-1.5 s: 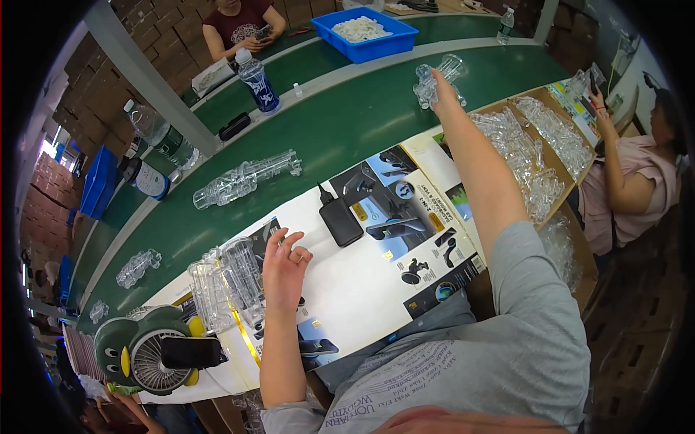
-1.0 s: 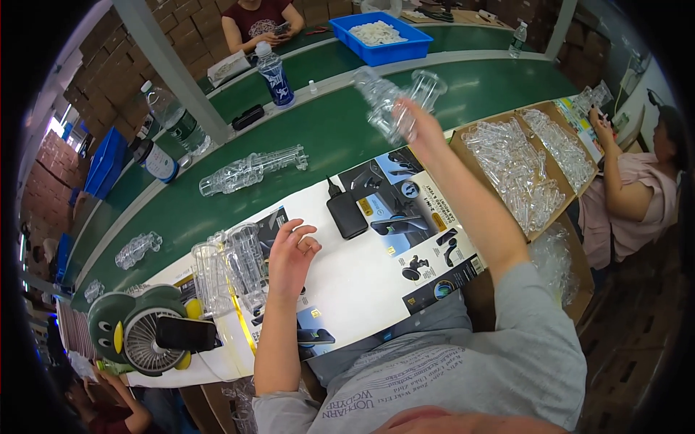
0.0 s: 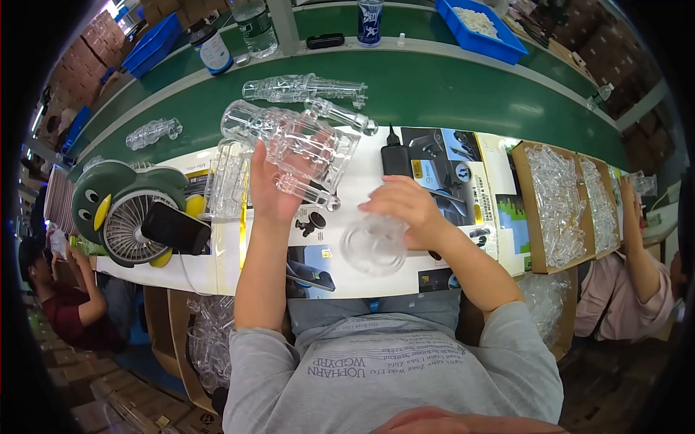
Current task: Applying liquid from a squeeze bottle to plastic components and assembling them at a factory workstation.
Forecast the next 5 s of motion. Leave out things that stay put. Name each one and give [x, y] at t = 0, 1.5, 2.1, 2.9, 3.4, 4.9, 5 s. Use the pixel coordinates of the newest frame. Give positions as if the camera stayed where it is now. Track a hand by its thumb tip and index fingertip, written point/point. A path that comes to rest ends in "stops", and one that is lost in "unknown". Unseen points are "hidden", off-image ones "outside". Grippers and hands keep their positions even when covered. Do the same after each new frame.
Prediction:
clear plastic figure body with arms: [295, 143] [303, 145] [312, 145] [310, 147] [305, 146] [301, 170] [301, 169]
clear plastic leg piece with round rim: [376, 241] [372, 197] [378, 197] [376, 197] [373, 194] [365, 233] [366, 233]
left hand: [257, 139]/[291, 117] [282, 149]/[303, 118] [292, 145]/[319, 125] [286, 147]/[307, 124] [282, 144]/[307, 125] [270, 142]/[290, 136] [269, 143]/[288, 136]
right hand: [380, 225]/[370, 210] [384, 210]/[383, 209] [384, 206]/[383, 210] [377, 206]/[382, 214] [381, 208]/[379, 195] [362, 231]/[345, 228] [363, 231]/[344, 228]

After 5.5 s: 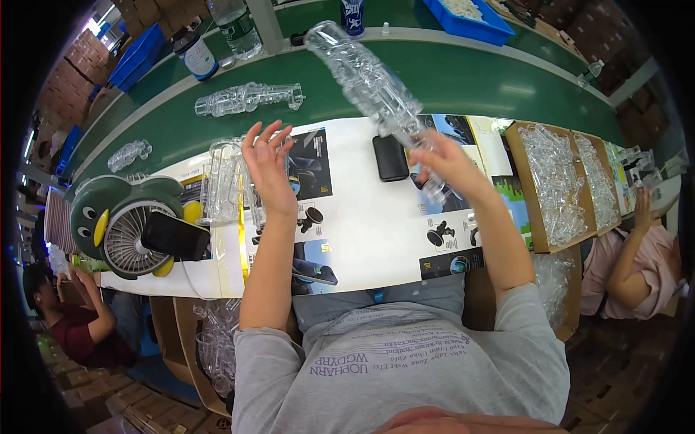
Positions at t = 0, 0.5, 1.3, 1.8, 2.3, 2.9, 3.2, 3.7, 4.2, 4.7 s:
clear plastic figure body with arms: [357, 72] [438, 84] [424, 75] stops
clear plastic leg piece with round rim: [416, 143] [484, 94] [462, 80] [476, 82] stops
clear plastic leg piece with round rim: hidden [260, 177] [260, 177] [260, 177] [260, 177] [303, 151] [329, 136] [324, 145] stops
black squeeze bottle with nozzle: [390, 156] [390, 156] [390, 156] [390, 156] [390, 156] [390, 156] [390, 156] [390, 156] [400, 132] [422, 122]
left hand: [258, 141]/[262, 123] [301, 145]/[288, 124] [309, 148]/[299, 127] [286, 142]/[274, 122] [274, 177]/[245, 159] [299, 175]/[267, 143] [330, 149]/[316, 122] [329, 154]/[316, 136] [332, 160]/[314, 140] [336, 164]/[308, 145]
right hand: [411, 155]/[407, 140] [489, 109]/[487, 84] [478, 90]/[466, 73] [416, 150]/[411, 142] [418, 151]/[412, 142] [413, 155]/[400, 147] [405, 158]/[381, 149] [400, 159]/[378, 152] [402, 143]/[396, 117] [428, 123]/[424, 108]

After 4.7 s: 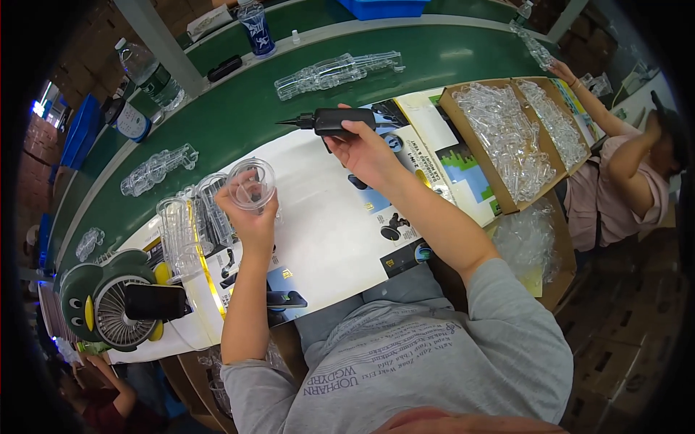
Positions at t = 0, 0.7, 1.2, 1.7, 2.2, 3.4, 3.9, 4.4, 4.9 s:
black squeeze bottle with nozzle: [341, 122] [359, 129] [362, 136] [351, 152] [352, 152] [354, 148] stops
left hand: [271, 191]/[238, 182] [282, 191]/[239, 175] [285, 190]/[244, 173] [278, 184]/[248, 168] [281, 186]/[255, 168] [282, 186]/[255, 169] [276, 188]/[250, 170] stops
right hand: [346, 121]/[341, 106] [359, 123]/[346, 113] [363, 128]/[349, 115] [351, 151]/[340, 129] [353, 149]/[340, 129] stops

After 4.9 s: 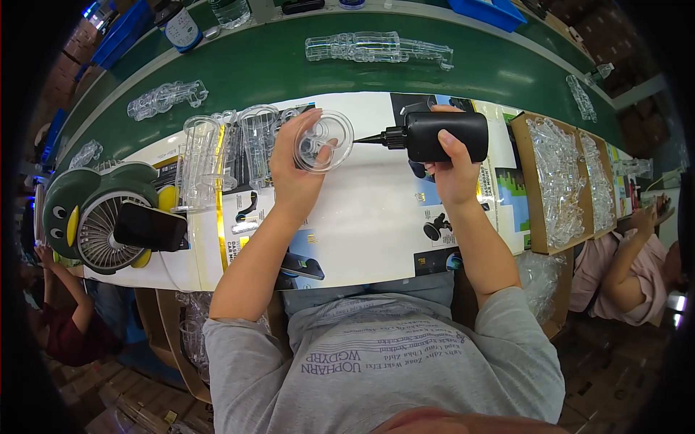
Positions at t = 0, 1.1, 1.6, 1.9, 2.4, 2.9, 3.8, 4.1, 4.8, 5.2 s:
clear plastic leg piece with round rim: [323, 141] [330, 136] [330, 134] [329, 133] [329, 132] [331, 131] [334, 125] [338, 124] [343, 115] [340, 109]
black squeeze bottle with nozzle: [443, 137] [447, 130] [446, 128] [447, 127] [446, 127] [447, 128] [449, 121] [456, 123] [449, 109] [478, 86]
left hand: [333, 143]/[316, 114] [330, 150]/[317, 120] [327, 149]/[318, 113] [329, 149]/[313, 114] [327, 148]/[311, 116] [327, 147]/[312, 114] [329, 142]/[319, 105] [331, 142]/[320, 105] [343, 134]/[327, 97] [347, 130]/[325, 92]
right hand: [443, 134]/[435, 110] [453, 127]/[442, 107] [451, 126]/[440, 107] [451, 123]/[440, 105] [449, 124]/[438, 106] [451, 122]/[441, 105] [459, 112]/[448, 96] [459, 114]/[448, 97] [468, 101]/[449, 90] [489, 78]/[468, 75]

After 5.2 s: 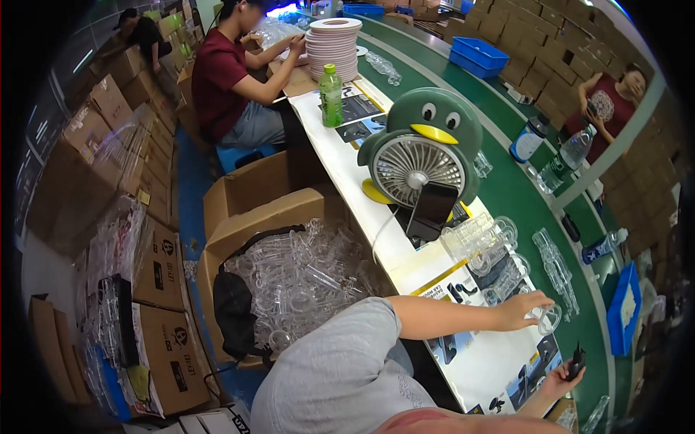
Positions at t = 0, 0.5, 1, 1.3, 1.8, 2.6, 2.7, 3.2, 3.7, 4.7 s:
clear plastic leg piece with round rim: [545, 316] [547, 322] [535, 310] [529, 306] [527, 308] [530, 308] [530, 313] [529, 324] stops
black squeeze bottle with nozzle: [576, 367] [574, 380] [555, 363] [555, 371] [557, 374] stops
left hand: [534, 325]/[552, 303] [538, 334]/[551, 315] [529, 321]/[541, 301] [524, 318]/[533, 298] [516, 320]/[531, 301] [522, 319]/[535, 297] [521, 321]/[536, 300] [520, 328]/[541, 309] stops
right hand: [583, 368]/[578, 358] [582, 383]/[576, 375] [566, 362]/[565, 352] [562, 369]/[564, 357] [563, 373]/[566, 360] stops

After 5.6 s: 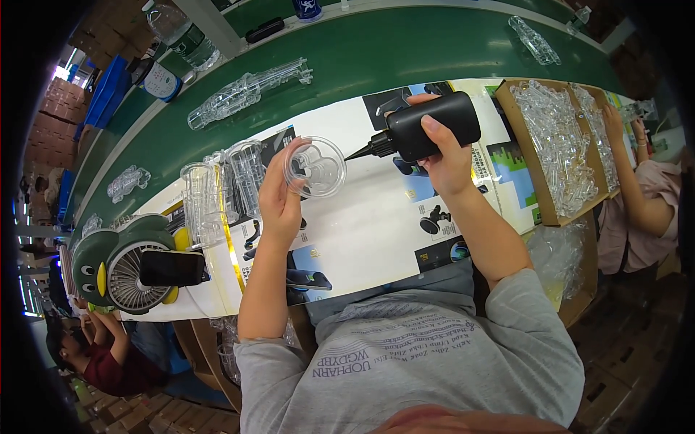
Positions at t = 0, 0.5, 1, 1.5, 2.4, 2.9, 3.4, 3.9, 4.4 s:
clear plastic leg piece with round rim: [315, 168] [317, 172] [319, 180] [322, 187] [333, 222] [333, 223] [333, 225] [340, 235] [344, 243]
black squeeze bottle with nozzle: [431, 127] [432, 127] [433, 127] [433, 127] [430, 134] [433, 137] [433, 138] [430, 142] [427, 147]
left hand: [305, 174]/[298, 142] [305, 177]/[301, 145] [306, 182]/[306, 154] [309, 188]/[314, 162] [321, 217]/[338, 197] [322, 219]/[338, 199] [321, 221]/[337, 202] [328, 225]/[347, 215] [335, 231]/[354, 225]
right hand: [427, 120]/[412, 101] [427, 121]/[412, 102] [426, 121]/[412, 101] [427, 123]/[411, 104] [428, 130]/[407, 111] [429, 136]/[409, 110] [428, 138]/[406, 111] [425, 145]/[404, 119] [422, 150]/[400, 126]

